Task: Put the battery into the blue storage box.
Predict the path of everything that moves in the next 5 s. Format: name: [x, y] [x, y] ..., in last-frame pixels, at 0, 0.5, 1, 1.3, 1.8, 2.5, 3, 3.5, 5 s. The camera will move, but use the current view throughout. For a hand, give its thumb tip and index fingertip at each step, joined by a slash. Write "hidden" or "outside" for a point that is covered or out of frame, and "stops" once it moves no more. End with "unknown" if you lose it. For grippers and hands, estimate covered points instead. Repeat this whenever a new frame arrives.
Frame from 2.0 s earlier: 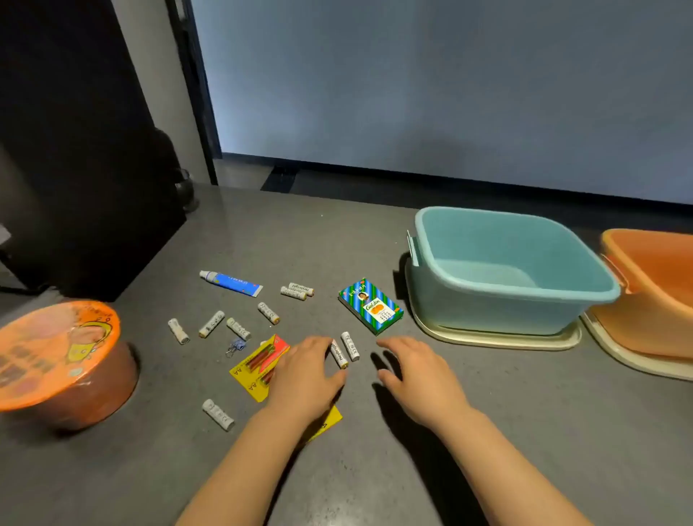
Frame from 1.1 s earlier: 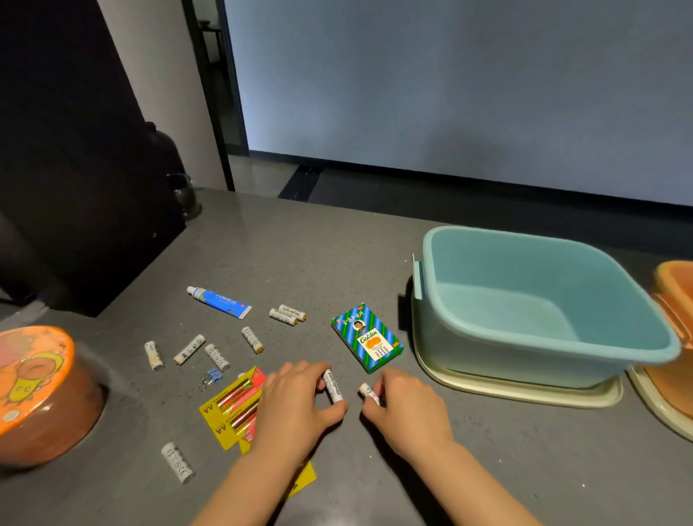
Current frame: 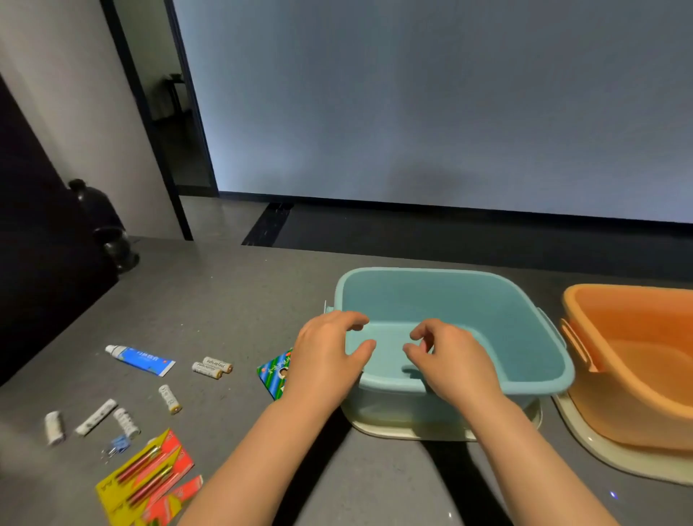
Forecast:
white battery: hidden hidden outside [63, 501] [237, 381] hidden hidden hidden hidden
white battery: [169, 399] [169, 399] [169, 399] [168, 396] [322, 356] hidden hidden hidden hidden
left hand: [372, 341]/[367, 318] [136, 459]/[140, 432] outside/[79, 504] [102, 500]/[80, 469] [260, 399]/[248, 368] [390, 352]/[376, 323] [189, 429]/[186, 408] [96, 407]/[113, 388] [327, 337]/[339, 318]
right hand: [409, 340]/[411, 334] [216, 415]/[213, 401] [165, 416]/[161, 411] [164, 397]/[178, 390] [316, 359]/[321, 361] [401, 344]/[402, 345] [267, 394]/[259, 382] [121, 415]/[133, 408] [385, 334]/[386, 329]

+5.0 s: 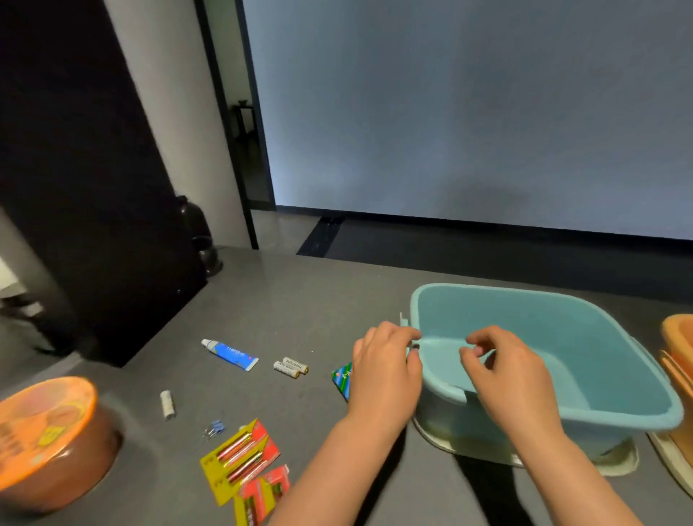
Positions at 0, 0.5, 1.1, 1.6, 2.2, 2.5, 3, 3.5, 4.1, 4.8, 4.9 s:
white battery: [286, 370] [286, 370] [286, 367] [297, 349] [446, 361] hidden hidden hidden hidden hidden hidden
white battery: [295, 365] [295, 365] [298, 360] [338, 342] [484, 373] hidden hidden hidden hidden hidden hidden
yellow and red battery pack: [239, 460] [239, 460] [239, 460] [239, 460] [239, 460] [239, 460] [242, 456] [259, 453] [385, 333] [459, 371] [459, 371]
yellow and red battery pack: [261, 498] [261, 498] [261, 498] [261, 498] [261, 498] [261, 498] [261, 498] [280, 504] [459, 370] [491, 387] [491, 387]
left hand: [409, 347]/[420, 329] [273, 377]/[271, 358] [299, 370]/[290, 356] [304, 351]/[298, 353] [454, 350]/[445, 343] [351, 365]/[352, 349] [231, 454]/[226, 430] [267, 460]/[249, 427] [401, 349]/[377, 315] [446, 345]/[424, 321] [391, 353]/[381, 337]
right hand: [466, 349]/[466, 344] [317, 368]/[314, 357] [306, 359]/[303, 355] [342, 349]/[342, 344] [489, 367]/[488, 365] [405, 353]/[402, 341] [262, 469]/[268, 452] outside/[278, 489] [435, 379]/[466, 353] [495, 349]/[512, 327] [461, 353]/[473, 327]

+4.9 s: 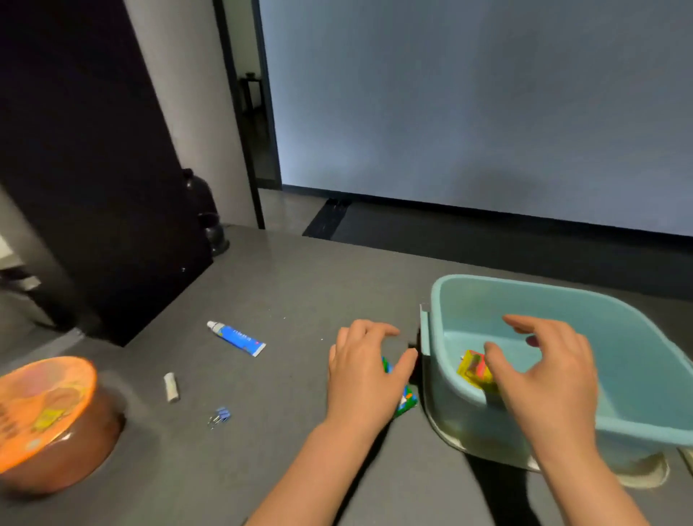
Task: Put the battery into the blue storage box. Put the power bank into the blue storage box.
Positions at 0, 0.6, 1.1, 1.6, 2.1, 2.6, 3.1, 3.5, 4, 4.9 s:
white battery: [171, 387] [171, 387] [170, 388] [198, 403] [245, 368] [235, 387] [454, 340] hidden hidden hidden
small blue binder clip: [221, 416] hidden hidden [250, 408] [275, 404] [283, 394] [538, 357] hidden hidden hidden
left hand: [412, 348]/[401, 331] [171, 459]/[163, 440] [169, 398]/[165, 367] [209, 399]/[200, 378] [261, 367]/[252, 347] [253, 396]/[241, 365] [483, 353]/[469, 319] [494, 356]/[485, 339] [515, 403]/[519, 384] unknown
right hand: [490, 352]/[506, 325] [195, 405]/[197, 389] [181, 382]/[199, 376] [241, 403]/[244, 407] [311, 398]/[318, 384] [280, 391]/[289, 390] [525, 358]/[534, 357] [510, 358]/[519, 364] [557, 411]/[566, 397] unknown

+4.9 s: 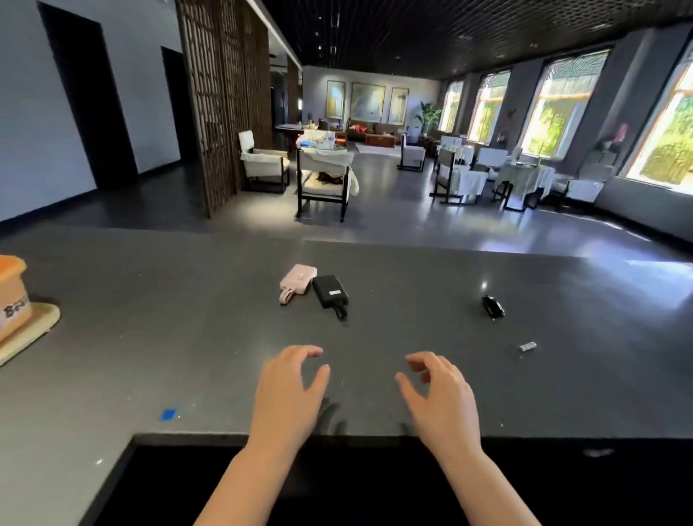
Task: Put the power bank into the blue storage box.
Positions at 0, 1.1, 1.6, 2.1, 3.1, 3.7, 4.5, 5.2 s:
pink power bank: [298, 280] [300, 266] [297, 279] [291, 312] outside outside outside outside
black power bank: [329, 291] [323, 275] [328, 285] [328, 313] outside outside outside outside
left hand: [325, 362]/[324, 347] [306, 279]/[298, 270] [304, 294]/[289, 280] [305, 327]/[277, 319] outside outside outside outside
right hand: [398, 375]/[404, 363] [318, 289]/[333, 275] [320, 303]/[343, 292] [324, 330]/[339, 311] outside outside outside outside

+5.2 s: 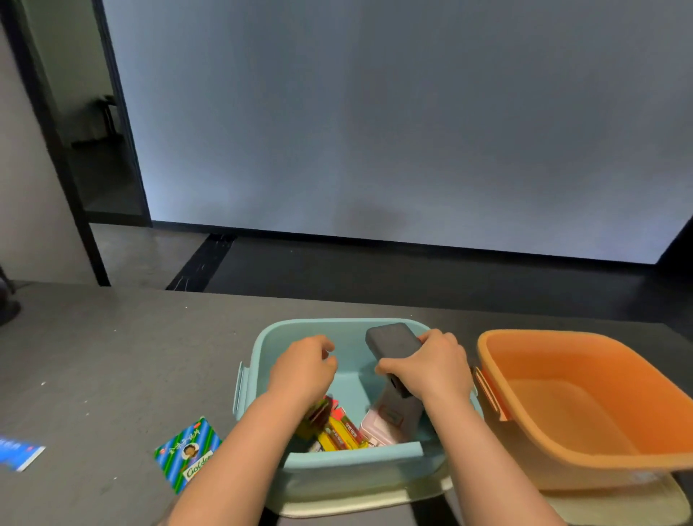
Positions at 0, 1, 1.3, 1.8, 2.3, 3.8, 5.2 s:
black power bank: [395, 347] [381, 384] [382, 381] [393, 384] stops
left hand: [330, 352]/[332, 339] [326, 357]/[335, 351] [320, 352]/[328, 344] [380, 437]/[390, 429] unknown
right hand: [379, 360]/[418, 341] [379, 417]/[399, 343] [373, 407]/[396, 351] [429, 450]/[454, 398] unknown

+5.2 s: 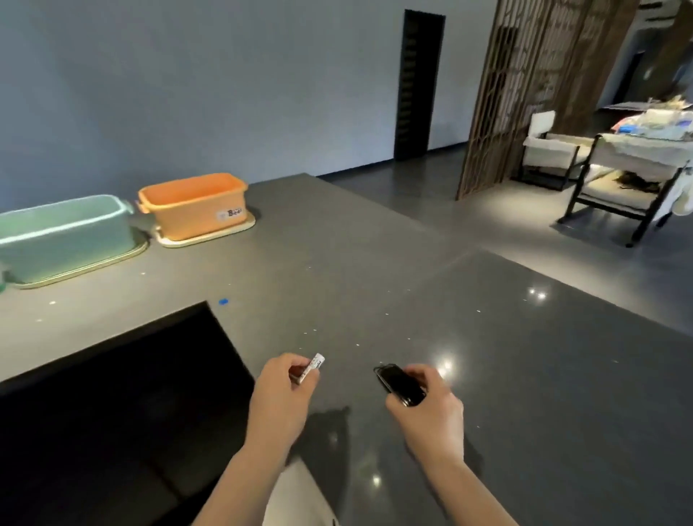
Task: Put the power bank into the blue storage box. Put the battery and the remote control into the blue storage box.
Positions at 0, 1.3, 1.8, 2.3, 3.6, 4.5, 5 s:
white battery: [311, 368] outside [29, 193] hidden hidden hidden hidden
glossy black remote control: [400, 384] [92, 205] [94, 195] [99, 206] hidden hidden hidden
left hand: [316, 368]/[313, 368] [26, 229]/[23, 224] [55, 216]/[53, 215] [64, 216]/[65, 217] [141, 246]/[140, 241] unknown
right hand: [391, 398]/[399, 376] [89, 217]/[87, 203] [88, 206]/[88, 191] [93, 212]/[94, 203] [162, 251]/[173, 240] unknown

